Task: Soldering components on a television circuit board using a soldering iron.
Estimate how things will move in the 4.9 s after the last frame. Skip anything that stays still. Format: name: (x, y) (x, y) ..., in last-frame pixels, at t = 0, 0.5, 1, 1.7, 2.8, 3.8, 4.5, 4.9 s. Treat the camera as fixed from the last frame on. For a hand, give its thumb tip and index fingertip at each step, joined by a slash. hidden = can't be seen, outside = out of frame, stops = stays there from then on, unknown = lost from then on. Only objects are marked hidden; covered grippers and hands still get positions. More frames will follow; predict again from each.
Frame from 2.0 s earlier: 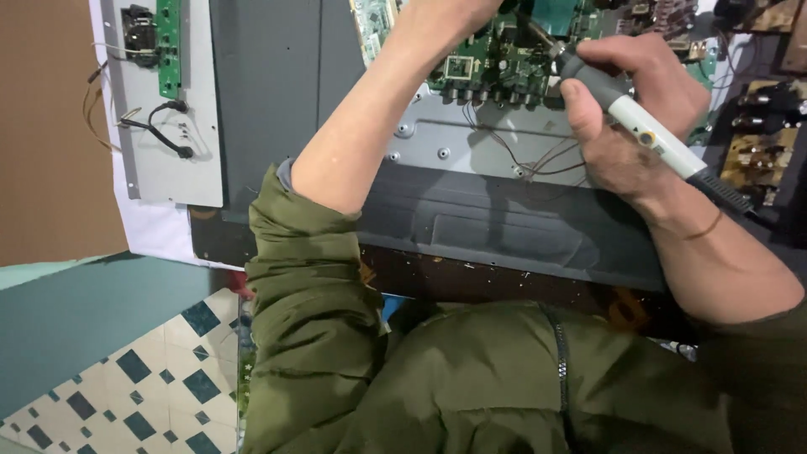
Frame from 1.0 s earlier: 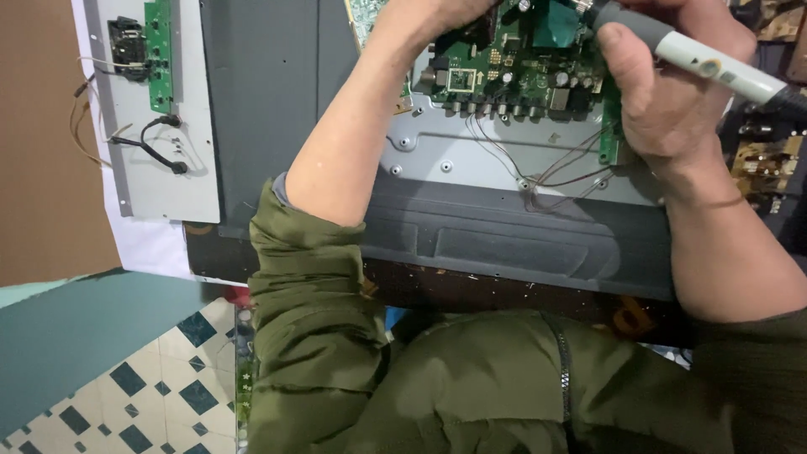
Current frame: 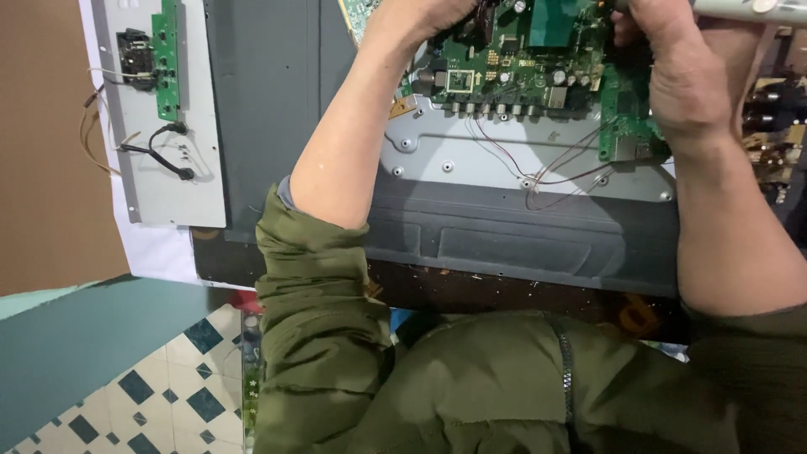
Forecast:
white and gray soldering iron: (725, 6) (730, 6) (723, 23) (696, 50) (684, 63) (699, 52) (703, 48) (711, 43)
right hand: outside/(622, 14) outside/(630, 13) (627, 4)/outside (619, 32)/(631, 2) (621, 37)/(633, 7) (636, 27)/(641, 5) (636, 23)/(643, 1) (639, 20)/outside

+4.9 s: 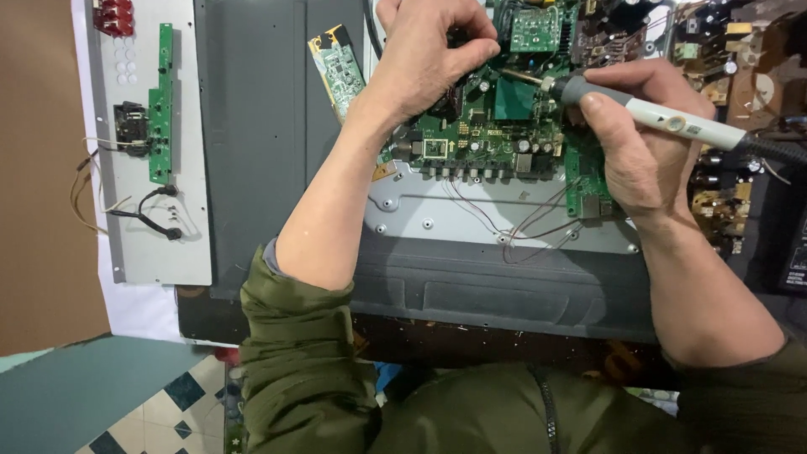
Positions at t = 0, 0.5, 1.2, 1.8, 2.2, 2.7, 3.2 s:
white and gray soldering iron: (649, 115) (648, 114) (644, 115) (666, 120) (641, 138) (614, 154) (633, 150)
right hand: (585, 96)/(589, 78) (584, 93)/(589, 78) (583, 96)/(584, 81) (609, 96)/(610, 78) (579, 100)/(593, 84) (565, 117)/(577, 97) (591, 117)/(601, 96)

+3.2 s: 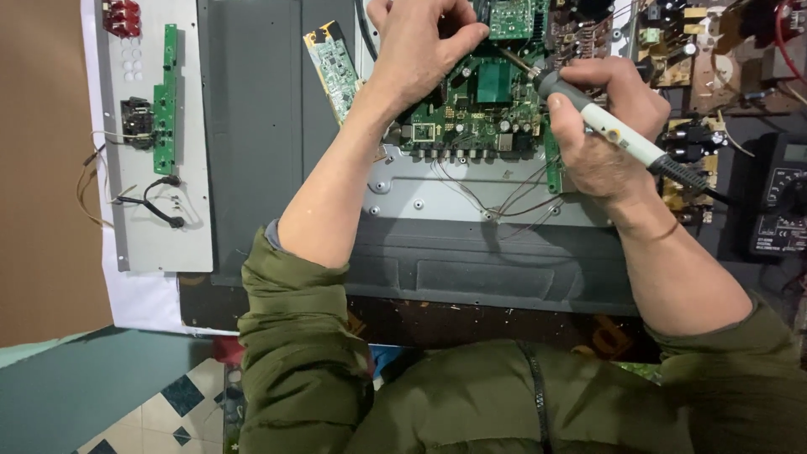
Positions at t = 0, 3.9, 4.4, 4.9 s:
white and gray soldering iron: (601, 122) (625, 126) stops

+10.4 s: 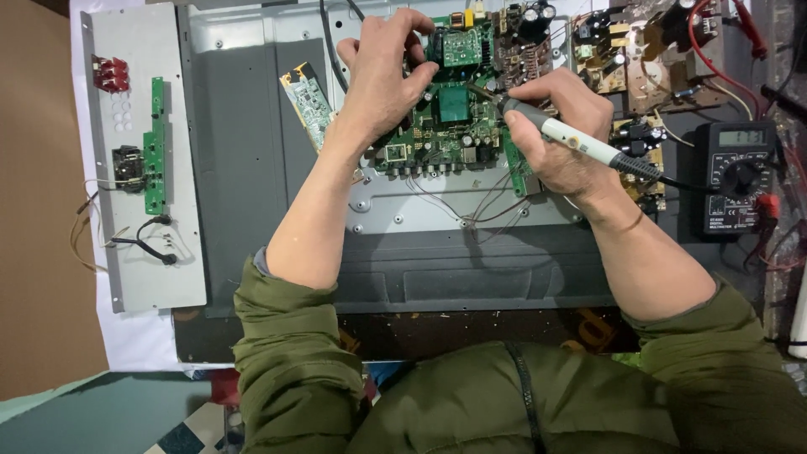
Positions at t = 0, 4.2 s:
white and gray soldering iron: (561, 132) (580, 179)
left hand: (425, 66)/(432, 36) (451, 137)/(446, 132)
right hand: (512, 109)/(515, 99) (530, 161)/(537, 140)

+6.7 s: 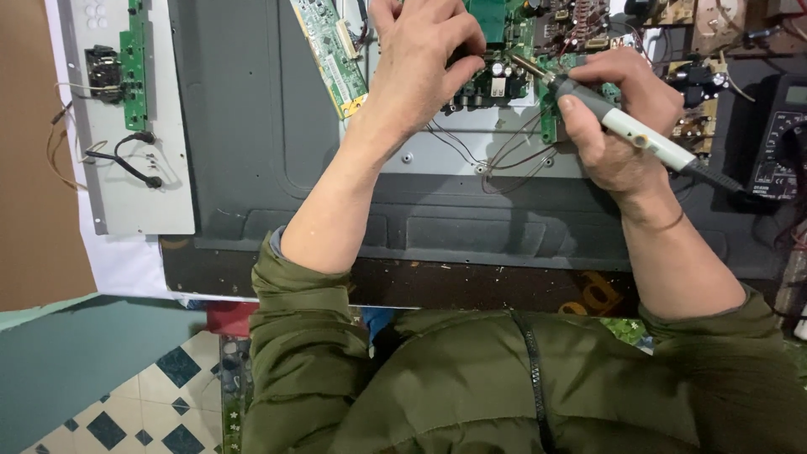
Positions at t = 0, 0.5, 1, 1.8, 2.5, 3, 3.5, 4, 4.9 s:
right hand: (569, 95)/(578, 77) (574, 94)/(584, 76) (581, 90)/(590, 74) (584, 89)/(593, 74) (585, 91)/(595, 74) (578, 93)/(585, 76) (574, 94)/(582, 77) (574, 94)/(584, 76) (567, 97)/(578, 77)

